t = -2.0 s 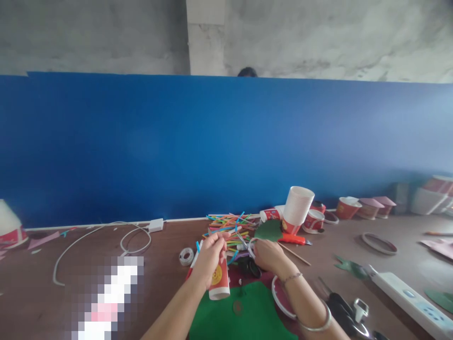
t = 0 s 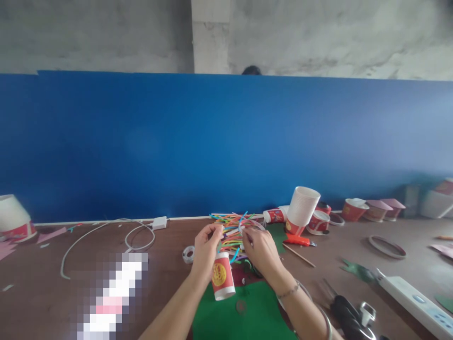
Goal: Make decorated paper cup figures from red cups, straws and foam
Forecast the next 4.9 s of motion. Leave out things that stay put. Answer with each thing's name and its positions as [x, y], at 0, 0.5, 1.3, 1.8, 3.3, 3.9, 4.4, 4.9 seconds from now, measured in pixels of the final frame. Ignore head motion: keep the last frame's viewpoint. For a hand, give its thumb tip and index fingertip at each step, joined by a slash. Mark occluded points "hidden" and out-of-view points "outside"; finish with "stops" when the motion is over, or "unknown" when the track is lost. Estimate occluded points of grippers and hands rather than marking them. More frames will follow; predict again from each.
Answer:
thin white tape roll: [255, 234] hidden hidden [261, 257] hidden hidden hidden hidden
left hand: [188, 226]/[189, 236] [188, 226]/[194, 237] [190, 226]/[198, 240] [181, 220]/[194, 222] [189, 236]/[192, 240] [191, 239]/[195, 242] [194, 238]/[197, 243] [198, 239]/[197, 243]
right hand: [209, 234]/[207, 245] [199, 231]/[201, 235] [201, 232]/[203, 238] [195, 245]/[187, 237] [202, 235]/[201, 241] [201, 236]/[202, 242] [198, 239]/[203, 246] [200, 232]/[200, 239]

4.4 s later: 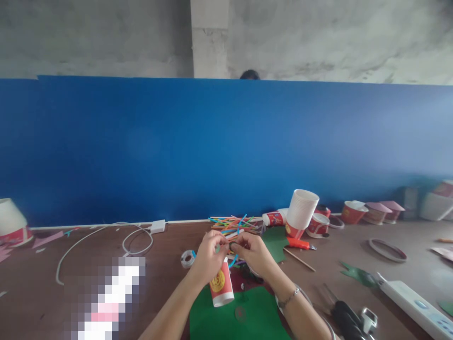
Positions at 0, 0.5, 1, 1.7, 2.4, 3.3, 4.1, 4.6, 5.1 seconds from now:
small brown foam circle: [231, 246] [231, 242] [229, 241] [225, 244] [220, 242] [216, 249] stops
left hand: [193, 242]/[196, 247] [197, 243]/[196, 247] [190, 240]/[193, 246] [187, 239]/[191, 243] [193, 239]/[191, 240] [188, 251]/[176, 230] [187, 264]/[171, 228] stops
right hand: [196, 243]/[202, 250] [199, 236]/[198, 243] [199, 240]/[193, 245] [208, 236]/[206, 245] [199, 233]/[202, 243] [211, 244]/[211, 245] [214, 260]/[216, 262] [207, 257]/[209, 258] [203, 251]/[208, 248]

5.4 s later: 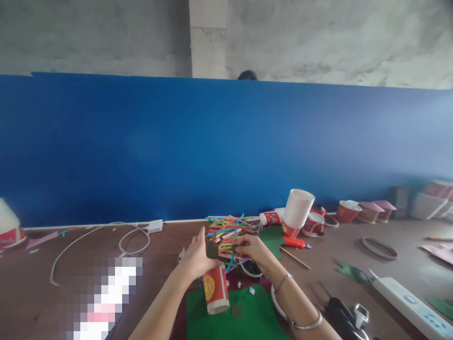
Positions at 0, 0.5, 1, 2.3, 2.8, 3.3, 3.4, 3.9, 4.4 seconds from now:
red paper cup figure with blue straw arms: [216, 288] [217, 297] [218, 296] stops
left hand: [183, 262]/[168, 227] [193, 255]/[195, 257] [191, 253]/[192, 255] [192, 254]/[194, 252] [191, 255]/[193, 250] [193, 254]/[193, 251] [193, 255]/[194, 252] [192, 255]/[193, 257] [192, 255]/[192, 258]
right hand: [196, 249]/[203, 245] [196, 247]/[200, 244] [202, 242]/[205, 240] [192, 244]/[199, 254] [192, 245]/[201, 257] [191, 244]/[203, 255] [190, 244]/[202, 254] [192, 247]/[191, 251] [191, 245]/[196, 256]

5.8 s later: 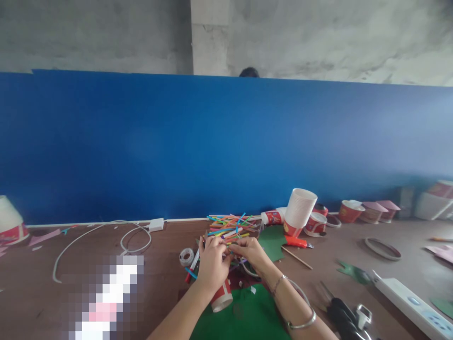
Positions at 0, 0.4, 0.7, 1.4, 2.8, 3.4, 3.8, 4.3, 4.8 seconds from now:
small brown foam circle: [238, 308] [238, 308] [238, 308] [238, 308] [238, 308] [238, 308] [237, 283] [236, 250] hidden
thin white tape roll: [252, 266] [252, 266] [252, 266] [252, 266] [252, 266] [252, 266] [252, 266] [254, 261] [255, 257]
left hand: [194, 254]/[194, 257] [194, 254]/[195, 257] [195, 254]/[194, 257] [193, 253]/[194, 257] [195, 254]/[194, 258] [190, 249]/[189, 253] [191, 247]/[192, 246] [199, 237]/[205, 237] [194, 235]/[185, 246]
right hand: [194, 245]/[199, 255] [194, 245]/[198, 255] [193, 246]/[197, 254] [193, 245]/[196, 253] [193, 246]/[198, 255] [207, 288]/[208, 287] [208, 310]/[198, 298] [202, 251]/[193, 252] [221, 264]/[218, 265]

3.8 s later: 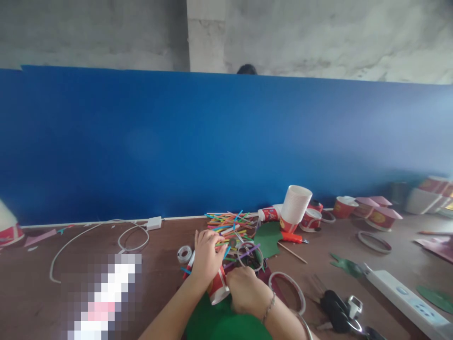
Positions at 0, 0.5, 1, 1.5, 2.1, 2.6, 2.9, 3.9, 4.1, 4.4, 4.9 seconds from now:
small brown foam circle: [233, 277] [232, 245] hidden hidden hidden hidden hidden hidden hidden [221, 238] [225, 233]
thin white tape roll: [250, 257] [250, 253] [250, 251] [236, 230] [239, 234] [245, 238] [248, 240] [256, 244] stops
left hand: [188, 244]/[190, 242] [195, 233]/[202, 233] [191, 232]/[182, 242] [188, 236]/[189, 217] [191, 236]/[193, 234] [190, 235]/[191, 241] [186, 229]/[186, 235] [186, 224]/[186, 218] [185, 223]/[188, 234] [187, 229]/[185, 241] [188, 233]/[190, 239]
right hand: [205, 304]/[195, 292] [199, 247]/[190, 248] [217, 259]/[215, 260] [200, 232]/[199, 237] [197, 234]/[194, 244] [196, 237]/[202, 252] [203, 228]/[209, 242] [191, 241]/[190, 228] [199, 234]/[195, 227] [196, 238]/[190, 228] [196, 231]/[194, 236]

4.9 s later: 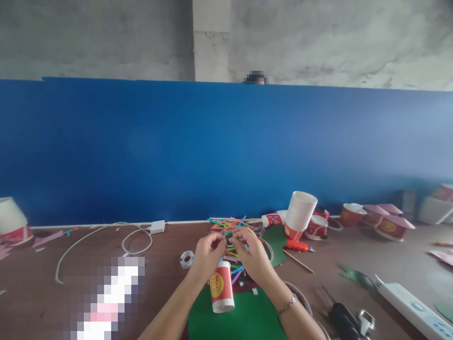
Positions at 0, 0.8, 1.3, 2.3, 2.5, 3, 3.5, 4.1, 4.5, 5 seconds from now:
left hand: [191, 239]/[193, 245] [196, 245]/[197, 251] [198, 244]/[196, 249] [191, 242]/[192, 245] [190, 242]/[192, 244] [191, 244]/[193, 247] [195, 246]/[195, 251] [193, 243]/[194, 250] [191, 239]/[190, 247] [193, 243]/[194, 248]
right hand: [199, 237]/[197, 242] [194, 239]/[197, 251] [200, 232]/[201, 251] [195, 240]/[191, 246] [196, 241]/[192, 248] [196, 242]/[191, 246] [197, 240]/[203, 247] [197, 238]/[199, 243] [198, 240]/[192, 241] [197, 239]/[193, 244]

